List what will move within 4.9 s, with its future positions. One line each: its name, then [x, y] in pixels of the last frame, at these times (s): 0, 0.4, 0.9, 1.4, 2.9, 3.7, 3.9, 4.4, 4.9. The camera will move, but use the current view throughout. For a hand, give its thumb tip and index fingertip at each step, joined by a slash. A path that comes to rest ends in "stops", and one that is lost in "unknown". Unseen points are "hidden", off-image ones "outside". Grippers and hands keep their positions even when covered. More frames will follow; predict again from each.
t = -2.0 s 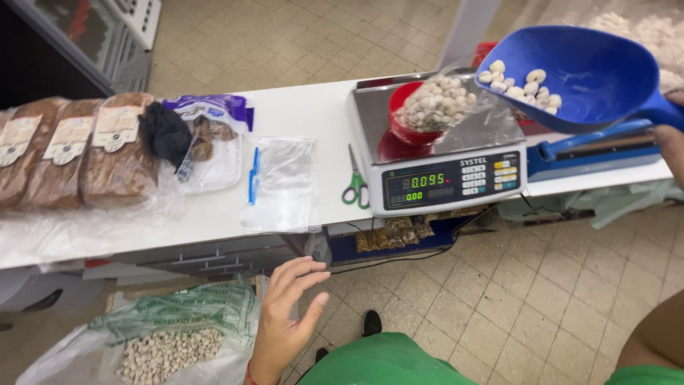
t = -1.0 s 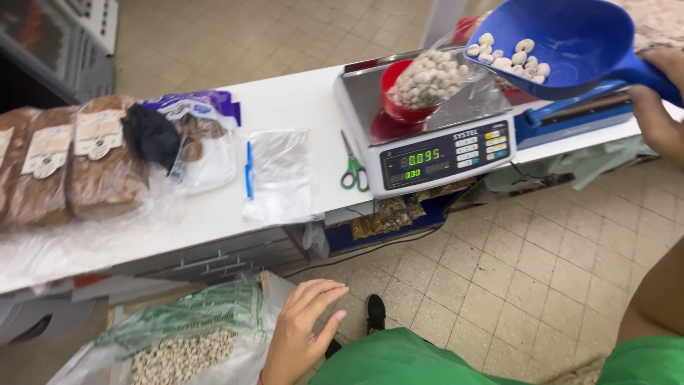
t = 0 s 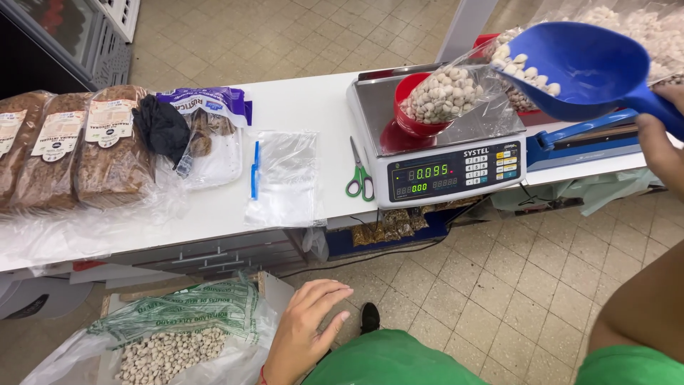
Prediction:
blue plastic scoop: [582, 71] [584, 73] [587, 77] [394, 185] [180, 360] hidden hidden hidden hidden
small clear bag of white snacks: [445, 94] [445, 94] [445, 94] [445, 94] [445, 94] [445, 94] [445, 94] [451, 86] [506, 48]
left hand: [347, 311]/[352, 293] [352, 320]/[357, 301] [351, 328]/[356, 309] [320, 357]/[322, 334] outside/[278, 376] [450, 176]/[455, 155] [466, 90]/[461, 55] [464, 46]/[462, 45] outside

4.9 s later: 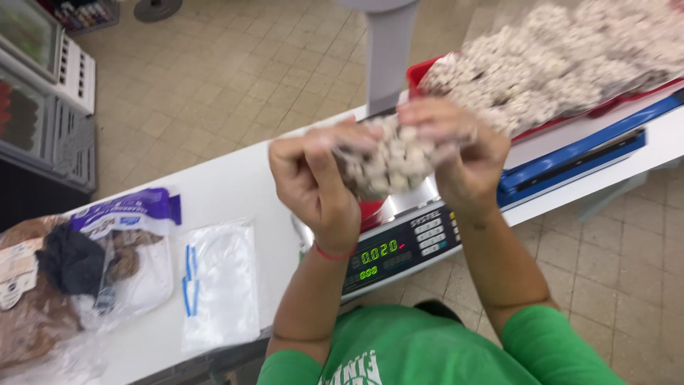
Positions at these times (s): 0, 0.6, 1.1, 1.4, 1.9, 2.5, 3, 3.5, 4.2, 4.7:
small clear bag of white snacks: [391, 156] [683, 204] outside outside outside outside outside outside outside hidden
left hand: [314, 149]/[325, 149] outside outside outside outside outside outside outside outside [632, 335]/[610, 319]
right hand: [438, 152]/[416, 136] outside outside outside outside outside outside/[630, 13] outside/[643, 3] outside outside

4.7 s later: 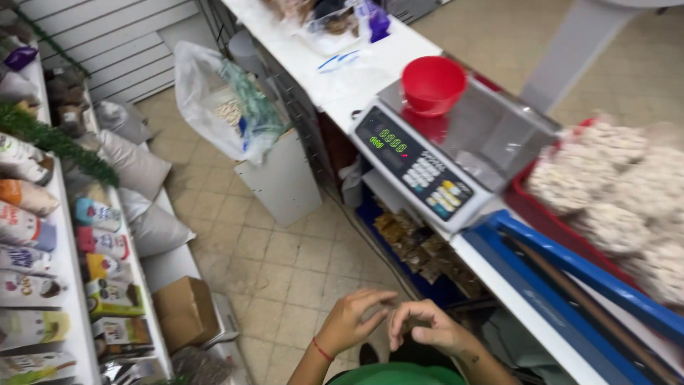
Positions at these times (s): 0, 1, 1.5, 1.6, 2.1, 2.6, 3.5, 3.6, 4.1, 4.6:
small clear bag of white snacks: hidden [345, 74] [345, 74] [345, 74] [345, 73] [345, 73] [323, 21] [320, 17] [321, 35] [300, 70]
left hand: [388, 311]/[397, 296] [361, 77]/[364, 67] [368, 67]/[369, 53] [367, 65]/[368, 52] [366, 65]/[370, 47] [363, 64]/[368, 50] outside outside outside [276, 50]/[276, 53]
right hand: [411, 325]/[394, 331] [320, 99]/[319, 107] [325, 57]/[321, 67] [324, 53]/[321, 62] [323, 51]/[321, 58] [323, 55]/[321, 61] [342, 24]/[350, 23] [341, 20]/[343, 22] [357, 34]/[340, 43] [306, 49]/[304, 53]

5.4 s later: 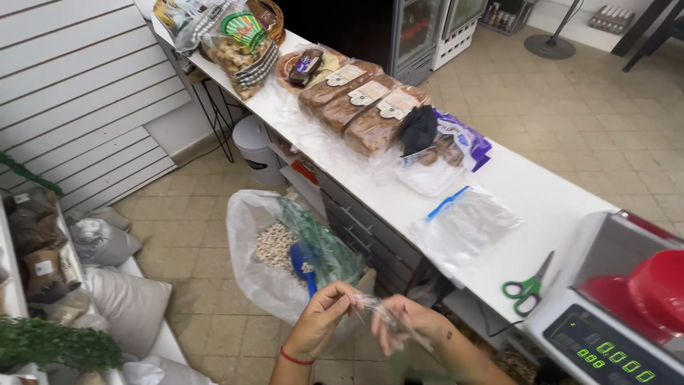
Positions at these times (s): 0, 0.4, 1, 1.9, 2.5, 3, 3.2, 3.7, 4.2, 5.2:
blue plastic scoop: [302, 260] [302, 260] [303, 261] [336, 261] [307, 259] [300, 239] [309, 250] [333, 280] [343, 278] [314, 250]
small clear bag of white snacks: [393, 326] outside [265, 338] [261, 326] [251, 314] [207, 245] [225, 231] [274, 230] [289, 246] [310, 275]
large plastic sack of white snacks: [291, 257] [291, 257] [291, 257] [312, 247] [303, 249] [306, 263] stops
left hand: [349, 297]/[355, 304] [303, 328]/[306, 333] [237, 278]/[221, 264] [257, 276]/[244, 290] [249, 268]/[235, 284] [192, 239]/[194, 231] [217, 223]/[218, 216] [268, 201]/[273, 203] [274, 243]/[280, 240] [302, 262]/[301, 263]
right hand: [404, 312]/[374, 334] outside [307, 288]/[315, 273] [347, 257]/[347, 260] [309, 264]/[312, 258] [320, 262]/[324, 254] [331, 277]/[337, 267] [362, 317]/[365, 303] [377, 320]/[381, 303] [347, 254]/[347, 246]

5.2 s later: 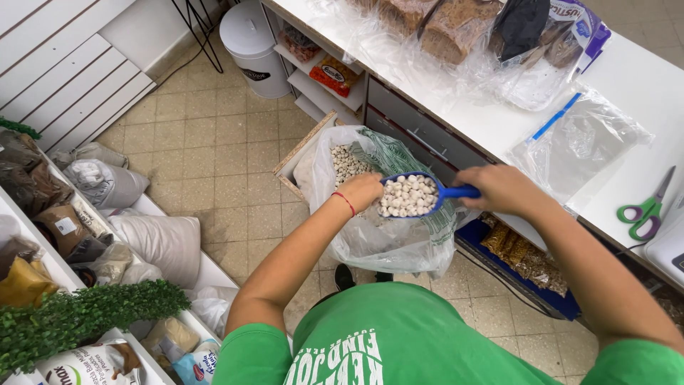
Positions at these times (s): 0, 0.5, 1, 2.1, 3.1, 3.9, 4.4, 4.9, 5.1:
blue plastic scoop: [413, 196] [406, 174] [407, 197] [378, 190] [398, 194] [412, 195] [402, 204] [380, 211] [380, 211]
small clear bag of white snacks: [383, 212] [381, 197] [353, 189] [342, 190] [365, 210] [366, 211] [348, 167] [394, 189] [441, 207]
left hand: [373, 200]/[373, 201] [378, 189]/[381, 193] [377, 219]/[376, 205] [350, 217]/[348, 216] [368, 218]/[373, 216] [368, 220]/[373, 215] [350, 190]/[353, 187] [343, 196]/[348, 193] [415, 200]/[410, 205]
right hand: [462, 200]/[456, 190] [431, 163]/[425, 155] [443, 197]/[432, 192] [409, 214]/[410, 204] [441, 195]/[430, 174] [468, 203]/[466, 187] [441, 237]/[443, 222] [443, 193]/[395, 178] [484, 206]/[434, 180]

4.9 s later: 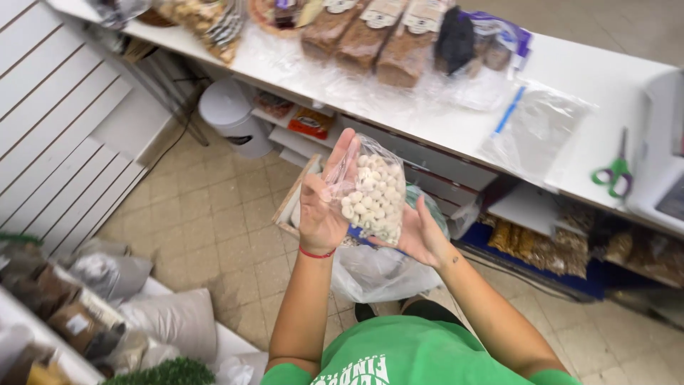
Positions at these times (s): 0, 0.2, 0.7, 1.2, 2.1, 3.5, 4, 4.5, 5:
small clear bag of white snacks: [374, 195] [411, 198] [512, 174] [630, 182] outside outside outside outside outside
left hand: [327, 203]/[331, 200] [387, 191]/[385, 197] [589, 218]/[506, 156] outside outside outside outside outside [374, 269]/[362, 255]
right hand: [420, 191]/[377, 191] [457, 192]/[410, 183] [586, 220]/[570, 190] outside outside outside outside outside [432, 264]/[421, 256]

